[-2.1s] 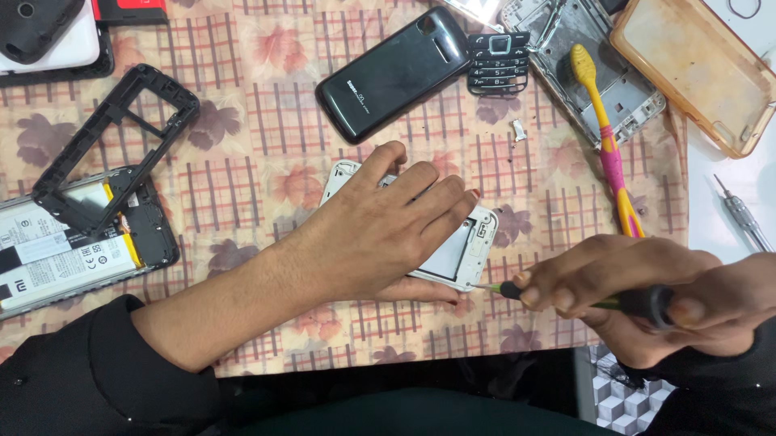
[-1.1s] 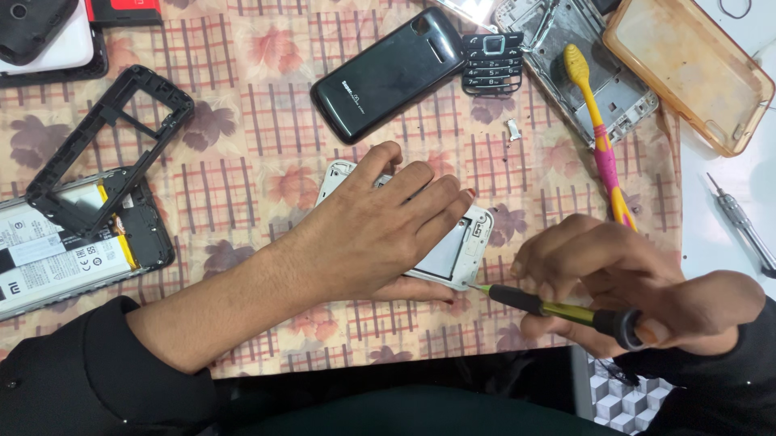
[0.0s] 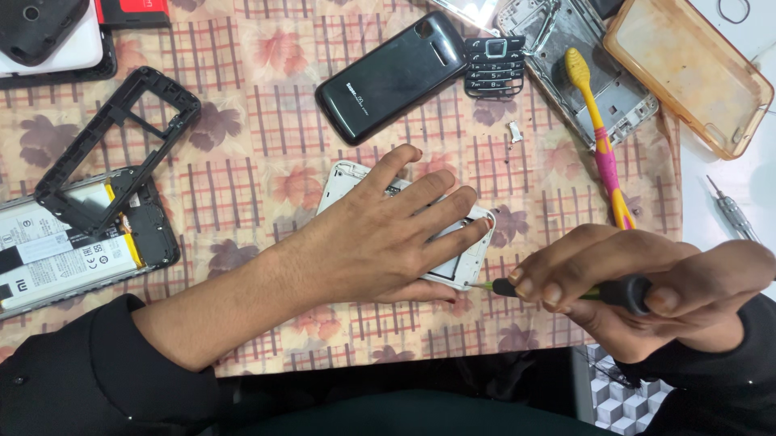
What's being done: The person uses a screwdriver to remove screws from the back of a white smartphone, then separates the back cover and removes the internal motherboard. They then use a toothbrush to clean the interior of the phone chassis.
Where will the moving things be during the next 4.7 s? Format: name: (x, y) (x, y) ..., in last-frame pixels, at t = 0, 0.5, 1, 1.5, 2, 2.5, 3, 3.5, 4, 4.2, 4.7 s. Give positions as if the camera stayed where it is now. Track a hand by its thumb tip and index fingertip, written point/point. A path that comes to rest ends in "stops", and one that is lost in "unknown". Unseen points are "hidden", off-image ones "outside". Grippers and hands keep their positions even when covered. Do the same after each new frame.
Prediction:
white smartphone: (406, 225) (409, 225) (408, 221) (446, 225) (448, 226) (446, 227) (442, 230) (422, 243) (424, 238) (425, 220) (425, 221)
black and green screwdriver: (572, 291) (648, 207) (614, 184) (591, 289) (551, 309) (546, 330) (540, 366) (543, 349) (540, 342) (570, 331) (562, 315)
left hand: (453, 311)/(479, 223) (445, 295)/(476, 223) (433, 274)/(459, 196) (432, 206)/(440, 169) (440, 213)/(443, 174) (436, 206)/(435, 171) (445, 232)/(418, 216) (464, 294)/(430, 243) (436, 340)/(468, 288) (461, 323)/(465, 269) (456, 326)/(465, 267)
right hand: (577, 309)/(641, 291) (620, 214)/(751, 184) (605, 203)/(726, 174) (565, 311)/(593, 290) (554, 333)/(589, 303) (598, 332)/(524, 307) (624, 399)/(503, 341) (601, 384)/(508, 335) (603, 369)/(518, 334) (640, 349)/(540, 318) (609, 341)/(547, 309)

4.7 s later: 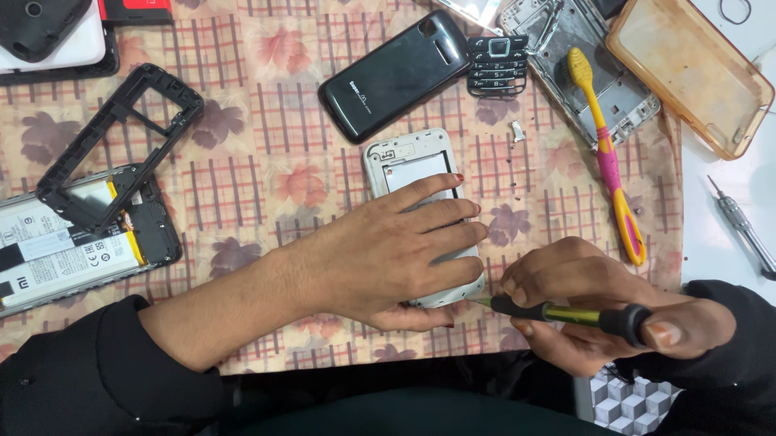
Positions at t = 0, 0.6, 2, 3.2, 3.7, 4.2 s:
white smartphone: (424, 218) (424, 217) (420, 216) (406, 235) (403, 249) (400, 256)
black and green screwdriver: (560, 312) (574, 296) (560, 317) (576, 277) (574, 281) (581, 258)
left hand: (454, 323)/(464, 264) (457, 322)/(463, 265) (448, 324)/(461, 262) (420, 353)/(445, 262) (448, 351)/(465, 255) (463, 343)/(468, 235)
right hand: (608, 339)/(545, 307) (542, 314)/(539, 256) (631, 345)/(548, 328) (552, 301)/(619, 281) (555, 295)/(653, 293) (562, 277)/(685, 238)

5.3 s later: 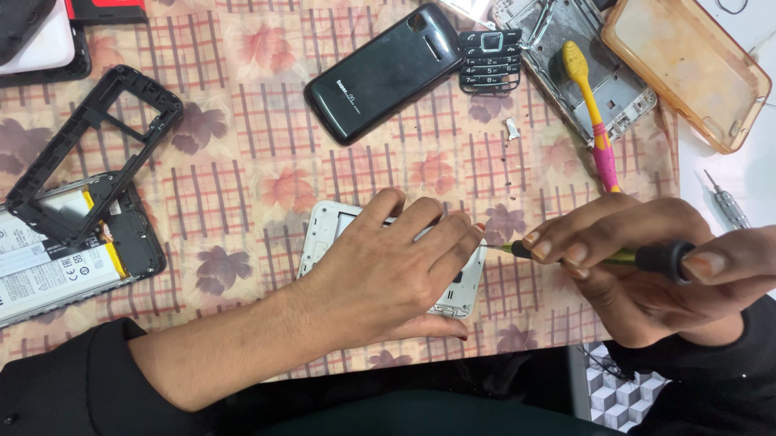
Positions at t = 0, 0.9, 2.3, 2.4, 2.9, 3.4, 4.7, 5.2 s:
black and green screwdriver: (594, 254) (593, 252) (623, 245) (610, 238) (596, 248) (584, 241) (608, 239) (587, 241)
right hand: (567, 265)/(708, 258) (571, 269)/(706, 252) (592, 249)/(730, 224) (588, 255)/(718, 229) (578, 256)/(717, 240) (553, 247)/(682, 226) (568, 251)/(733, 220) (554, 250)/(724, 230)

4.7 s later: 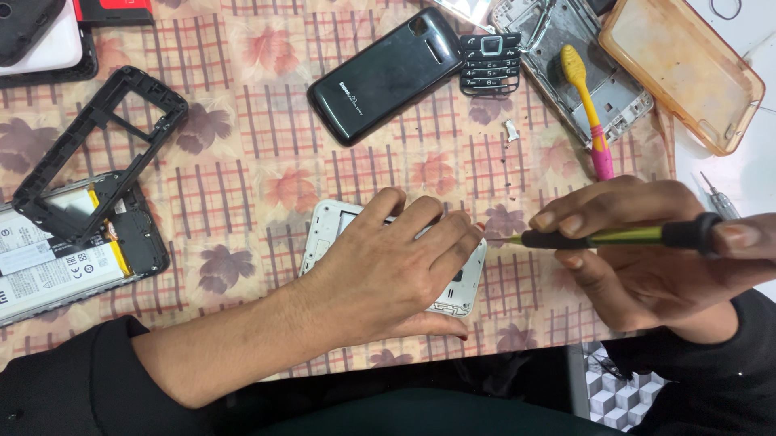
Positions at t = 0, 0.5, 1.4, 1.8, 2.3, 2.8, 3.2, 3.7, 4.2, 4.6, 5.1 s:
white smartphone: (393, 257) (395, 257) (376, 249) (358, 261) (355, 246) (349, 193) (339, 191) (382, 250) (371, 258) (389, 266) (406, 255)
black and green screwdriver: (606, 237) (585, 240) (618, 212) (606, 207) (614, 208) (612, 208) (607, 212) (520, 247) (531, 191) (573, 179) (592, 187)
left hand: (456, 346)/(459, 237) (458, 346)/(460, 237) (454, 312)/(450, 203) (410, 322)/(406, 199) (422, 272)/(424, 199) (418, 183)/(437, 151) (380, 224)/(412, 146) (449, 241)/(439, 168) (426, 272)/(436, 164) (443, 313)/(477, 176) (453, 292)/(446, 168)
right hand: (566, 250)/(728, 217) (553, 249)/(719, 227) (581, 222)/(724, 167) (579, 227)/(707, 160) (588, 223)/(716, 154) (582, 223)/(728, 160) (576, 229)/(719, 165) (506, 263)/(477, 259) (510, 215)/(498, 197) (546, 194)/(531, 187) (562, 193)/(565, 186)

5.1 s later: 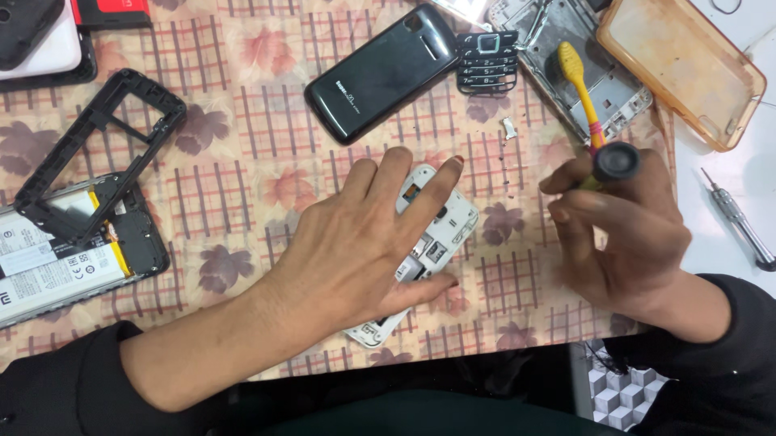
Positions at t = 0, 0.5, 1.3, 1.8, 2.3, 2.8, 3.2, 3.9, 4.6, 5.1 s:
white smartphone: (403, 254) (396, 260) (425, 260) (427, 256) (411, 258) (399, 243) (402, 254) stops
black and green screwdriver: (589, 185) (599, 226) (564, 233) (540, 259) (612, 210) (646, 150) (626, 148) (618, 211) (609, 211) (608, 212)
left hand: (450, 291)/(442, 167) (445, 282)/(438, 185) (438, 244)/(431, 170) (441, 292)/(481, 167) (442, 266)/(480, 181) (460, 313)/(486, 197) (461, 318)/(494, 215) (460, 324)/(465, 237) (458, 325)/(465, 237) (464, 326)/(480, 230)
right hand: (560, 192)/(562, 185) (562, 240)/(700, 222) (539, 240)/(615, 194) (517, 282)/(598, 227) (584, 225)/outside (614, 161)/(772, 128) (600, 166)/(754, 135) (573, 211)/(760, 193) (569, 211)/(712, 192) (571, 214)/(719, 195)

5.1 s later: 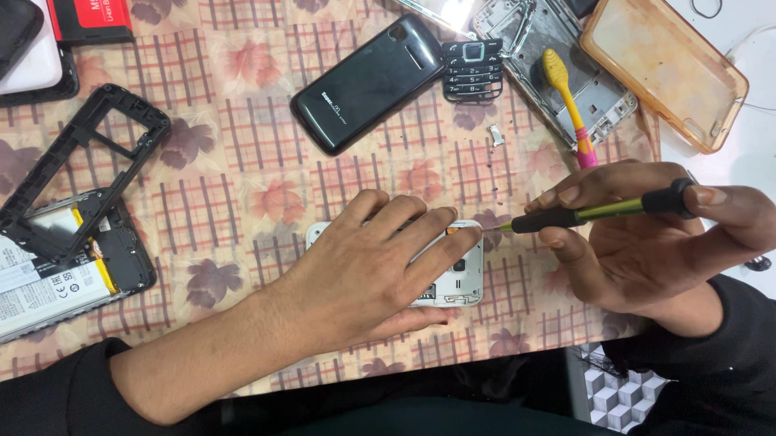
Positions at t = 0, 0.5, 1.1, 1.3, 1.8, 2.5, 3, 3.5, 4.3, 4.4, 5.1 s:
black and green screwdriver: (590, 213) (593, 211) (566, 221) (581, 249) (554, 211) (568, 256) (578, 231) (616, 166) (609, 239) (593, 254) (576, 245)
left hand: (455, 330)/(467, 234) (451, 334)/(481, 226) (450, 334)/(477, 227) (445, 328)/(467, 231) (444, 326)/(441, 256) (443, 327)/(442, 254) (445, 326)/(442, 256) (445, 323)/(440, 251) (443, 313)/(437, 230) (441, 311)/(439, 228) (442, 307)/(439, 228)
right hand: (556, 215)/(694, 195) (557, 216)/(708, 198) (538, 244)/(681, 206) (512, 267)/(520, 197) (547, 246)/(534, 214) (533, 271)/(535, 220) (516, 254)/(499, 209) (557, 189)/(746, 149) (540, 265)/(720, 219) (537, 279)/(604, 221) (558, 266)/(559, 230)

